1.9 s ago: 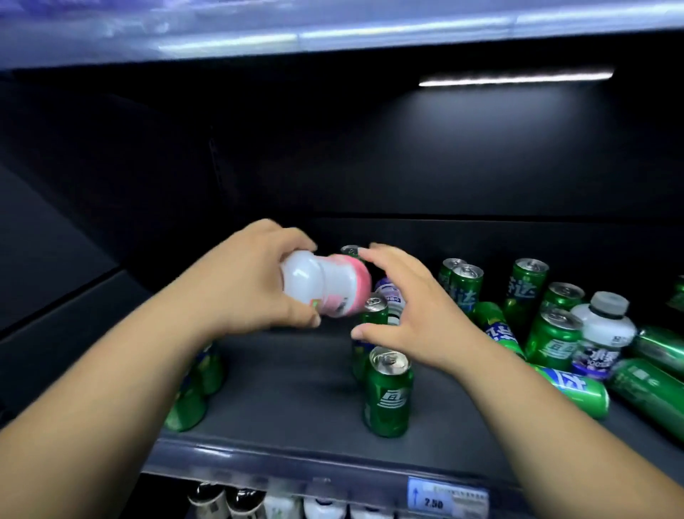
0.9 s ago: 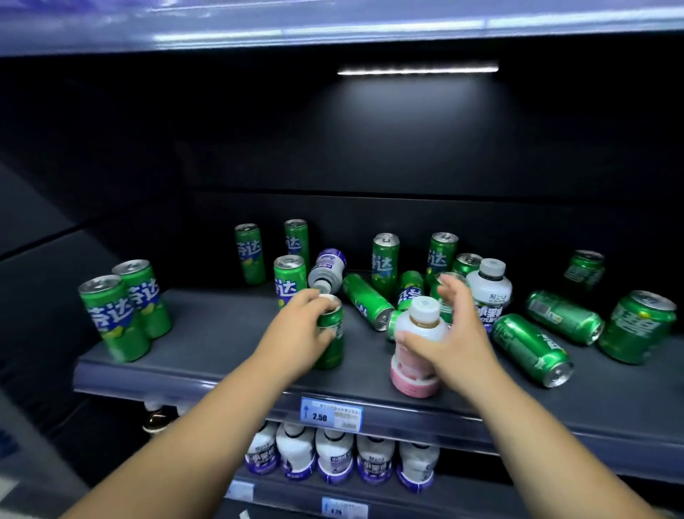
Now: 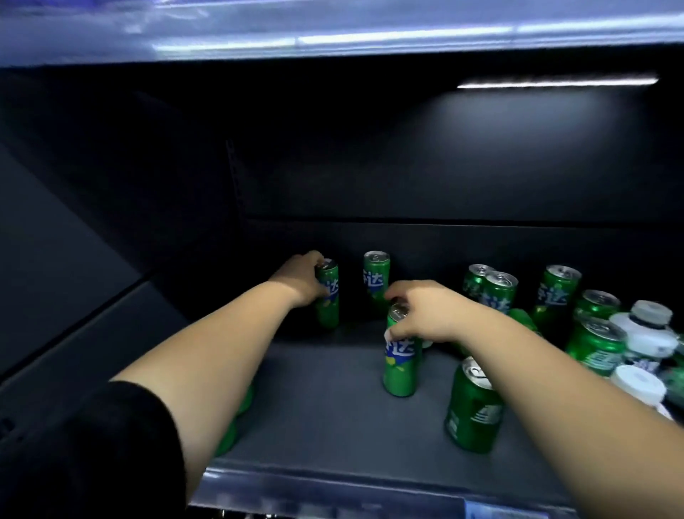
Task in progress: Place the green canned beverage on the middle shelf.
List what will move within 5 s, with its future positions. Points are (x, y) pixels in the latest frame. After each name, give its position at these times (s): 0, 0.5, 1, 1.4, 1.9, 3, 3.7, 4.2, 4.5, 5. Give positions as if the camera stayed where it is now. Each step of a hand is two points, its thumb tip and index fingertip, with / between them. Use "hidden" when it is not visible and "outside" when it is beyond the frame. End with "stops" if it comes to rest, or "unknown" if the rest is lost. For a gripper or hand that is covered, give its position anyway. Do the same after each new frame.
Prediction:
tall green Fanta can: (327, 293) (326, 300) (284, 380) (265, 383) (267, 369) (266, 377) stops
tall green Fanta can: (401, 352) (402, 351) (357, 383) (311, 389) (303, 373) (298, 353) stops
tall green Fanta can: (376, 280) (376, 280) (376, 280) (376, 280) (376, 280) (376, 280) (380, 284) (393, 280) (386, 280) (274, 395)
tall green Fanta can: (496, 294) (496, 294) (496, 294) (496, 294) (496, 294) (496, 294) (494, 302) (493, 279) (450, 297) (337, 401)
left hand: (327, 295)/(324, 263) (333, 294)/(335, 267) (285, 364)/(298, 322) (265, 368)/(284, 323) (269, 354)/(285, 314) (339, 310)/(347, 280) (382, 283)/(387, 247) (392, 274)/(399, 245) (386, 266)/(396, 228) (276, 393)/(299, 329)
right hand: (385, 336)/(384, 293) (392, 334)/(397, 308) (353, 368)/(346, 323) (314, 365)/(305, 329) (316, 353)/(301, 319) (388, 332)/(387, 293) (511, 303)/(485, 270) (500, 273)/(477, 240) (459, 285)/(434, 232) (341, 389)/(317, 320)

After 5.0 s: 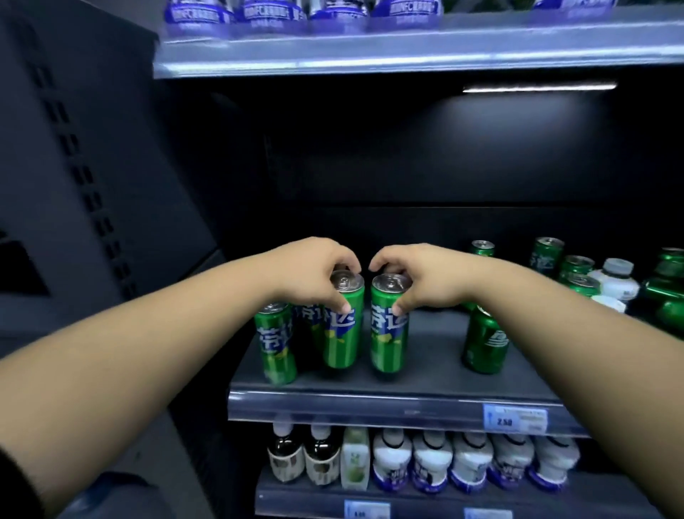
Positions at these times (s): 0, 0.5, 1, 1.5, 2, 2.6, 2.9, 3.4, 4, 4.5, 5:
tall green Fanta can: (311, 324) (311, 324) (311, 324) (311, 324) (311, 324) (317, 295) stops
tall green Fanta can: (342, 321) (311, 338) (310, 344) stops
tall green Fanta can: (389, 324) (351, 339) (346, 344) stops
tall green Fanta can: (487, 302) (487, 302) (487, 302) (487, 302) (487, 302) (487, 302) (487, 302) (487, 302) (487, 302) (487, 302) (498, 311)
left hand: (350, 313)/(358, 272) (314, 334)/(319, 296) (317, 333)/(315, 301) (321, 336)/(303, 301) (325, 287)/(325, 267) (327, 291)/(328, 282) (326, 296)/(328, 291) (350, 296)/(353, 281) (497, 294)/(497, 282) (511, 299)/(505, 285) (491, 318)/(502, 302)
right hand: (393, 313)/(370, 267) (350, 331)/(343, 297) (347, 331)/(331, 295) (355, 327)/(325, 298) (340, 288)/(339, 270) (332, 290)/(332, 283) (325, 316)/(332, 297) (357, 310)/(362, 282) (595, 284)/(592, 252) (561, 286)/(543, 263) (546, 303)/(515, 286)

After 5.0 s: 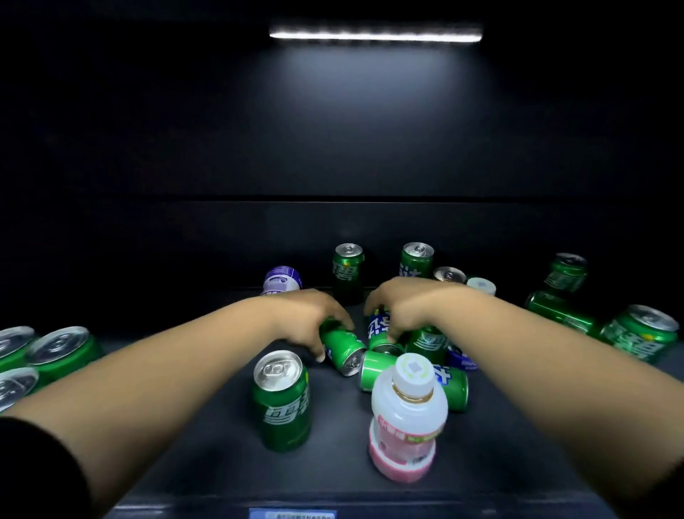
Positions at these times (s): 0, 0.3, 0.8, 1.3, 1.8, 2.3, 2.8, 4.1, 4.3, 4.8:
tall green Fanta can: (341, 345) (334, 347) (300, 307) (258, 322) (255, 331) (206, 350) (159, 369) (140, 384) (137, 385) (126, 389)
tall green Fanta can: (382, 326) (381, 325) (361, 335) (337, 334) (334, 320) (274, 302) (211, 378) (174, 389) (166, 391) (161, 392)
left hand: (317, 361)/(346, 333) (309, 364)/(340, 333) (287, 332)/(303, 292) (252, 324)/(273, 283) (256, 324)/(273, 290) (194, 344)/(215, 295) (123, 363)/(170, 309) (113, 372)/(158, 324) (106, 377)/(152, 325) (99, 380)/(146, 334)
right hand: (390, 338)/(365, 311) (404, 333)/(361, 326) (376, 355)/(344, 324) (342, 361)/(321, 323) (335, 311)/(320, 282) (272, 288)/(264, 258) (167, 354)/(204, 325) (159, 367)/(163, 334) (155, 369)/(155, 339) (148, 366)/(152, 343)

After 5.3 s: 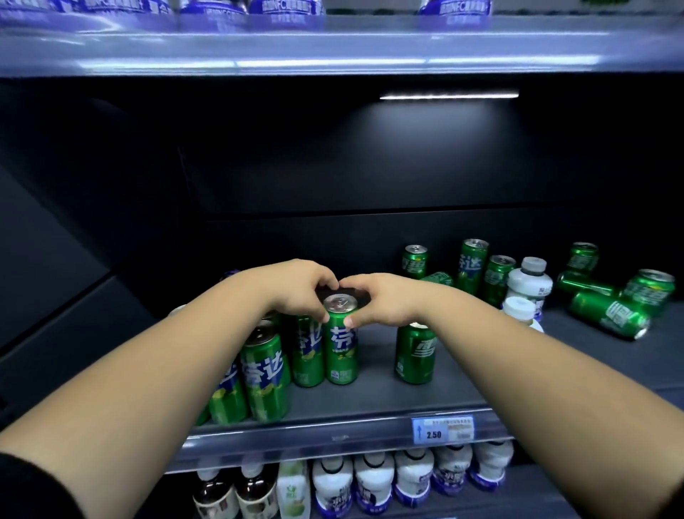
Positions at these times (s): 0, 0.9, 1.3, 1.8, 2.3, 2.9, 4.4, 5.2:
tall green Fanta can: (493, 328) (493, 328) (490, 325) (513, 305) (529, 246) (414, 232) (301, 369) (303, 367)
left hand: (328, 318)/(339, 284) (482, 305)/(484, 292) (465, 323)/(468, 320) (525, 297)/(501, 272) (508, 223)/(494, 235) (411, 269)/(404, 242) (273, 384)/(264, 296) (287, 381)/(271, 297)
right hand: (344, 326)/(340, 284) (555, 314)/(537, 293) (623, 332)/(622, 302) (597, 312)/(595, 290) (559, 271)/(556, 239) (427, 204)/(419, 186) (287, 361)/(304, 333) (307, 368)/(312, 337)

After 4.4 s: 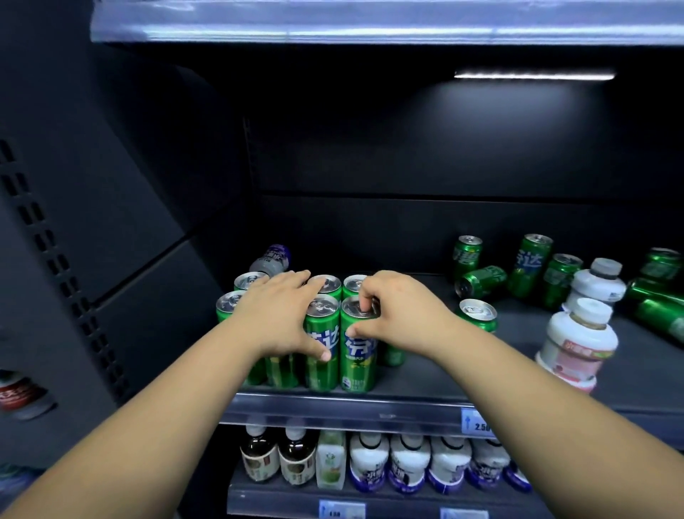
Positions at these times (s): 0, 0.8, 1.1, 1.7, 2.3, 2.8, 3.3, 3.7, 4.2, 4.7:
tall green Fanta can: (529, 265) (529, 265) (529, 265) (529, 265) (533, 265) (522, 267) (493, 266) (424, 329) (398, 346) (395, 344)
left hand: (331, 356)/(325, 272) (348, 355)/(331, 273) (445, 342)/(436, 275) (515, 338)/(503, 298) (532, 298)/(512, 288) (489, 273)/(465, 262) (424, 339)/(394, 281) (388, 361)/(383, 282) (392, 364)/(387, 278) (393, 364)/(389, 279)
right hand: (347, 336)/(366, 311) (367, 345)/(373, 316) (482, 323)/(481, 288) (584, 341)/(587, 297) (556, 258)/(553, 234) (537, 254)/(537, 236) (533, 246)/(549, 214) (444, 313)/(453, 283) (405, 336)/(407, 308) (399, 331)/(410, 313)

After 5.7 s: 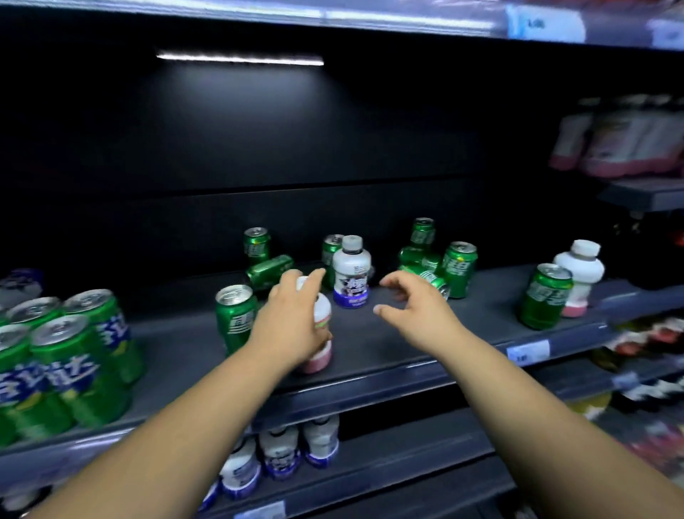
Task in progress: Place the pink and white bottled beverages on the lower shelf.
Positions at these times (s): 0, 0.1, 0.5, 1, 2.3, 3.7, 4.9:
pink and white bottle: (313, 326) (314, 321) (299, 299) (308, 285) (352, 88) (33, 34) outside
purple and white bottle: (351, 272) (351, 272) (351, 272) (351, 271) (545, 61) outside hidden
left hand: (329, 333)/(320, 272) (329, 328)/(320, 275) (318, 302)/(291, 251) (327, 299)/(301, 272) (413, 115)/(352, 90) outside/(93, 64) outside
right hand: (374, 310)/(378, 288) (390, 315)/(392, 292) (374, 306)/(378, 279) (343, 287)/(354, 255) (501, 88)/(484, 34) outside outside

